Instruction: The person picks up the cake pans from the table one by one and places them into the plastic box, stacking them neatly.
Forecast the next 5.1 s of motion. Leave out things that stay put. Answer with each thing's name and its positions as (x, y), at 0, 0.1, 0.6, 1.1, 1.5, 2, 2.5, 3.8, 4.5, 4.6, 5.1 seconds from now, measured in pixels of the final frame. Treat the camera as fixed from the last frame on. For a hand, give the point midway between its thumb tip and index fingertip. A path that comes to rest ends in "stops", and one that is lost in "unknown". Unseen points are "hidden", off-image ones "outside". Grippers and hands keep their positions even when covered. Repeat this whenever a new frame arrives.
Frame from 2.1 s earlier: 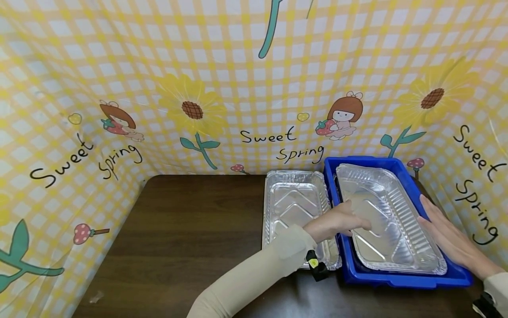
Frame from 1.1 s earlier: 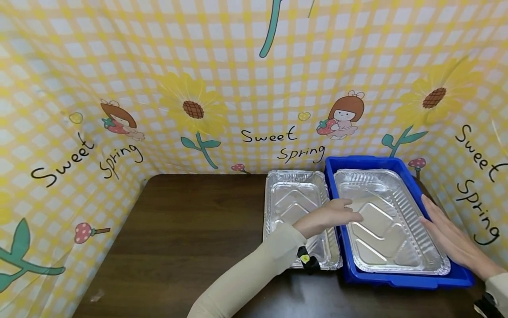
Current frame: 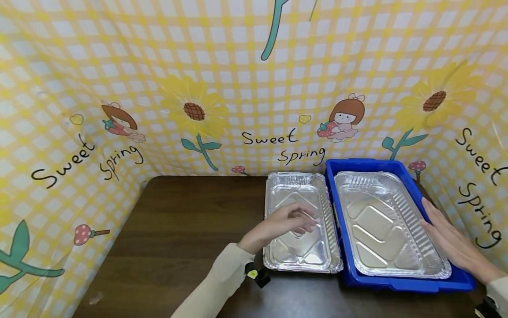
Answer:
left hand: (302, 216) (295, 219) (268, 220) (251, 222) (245, 220) (251, 223) (257, 227) stops

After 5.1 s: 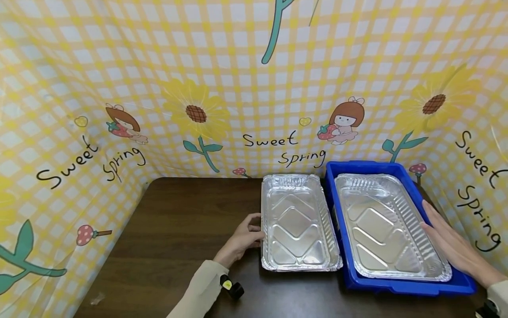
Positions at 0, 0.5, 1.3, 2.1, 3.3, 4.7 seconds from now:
aluminum foil cake pan: (298, 223) (297, 225) (299, 227) (296, 213) (345, 206) (382, 219)
left hand: (256, 225) (256, 223) (255, 222) (249, 208) (294, 194) (334, 201)

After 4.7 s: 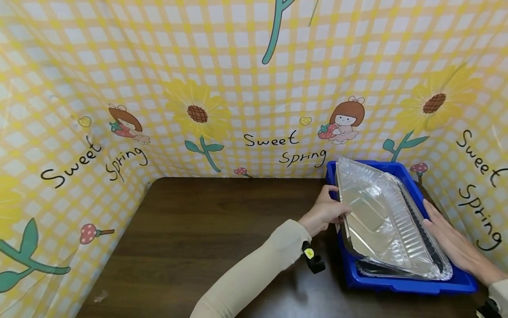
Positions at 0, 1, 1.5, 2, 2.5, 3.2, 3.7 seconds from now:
left hand: (335, 200) (347, 210) (351, 213) (351, 211) (350, 205) (339, 203) (309, 197)

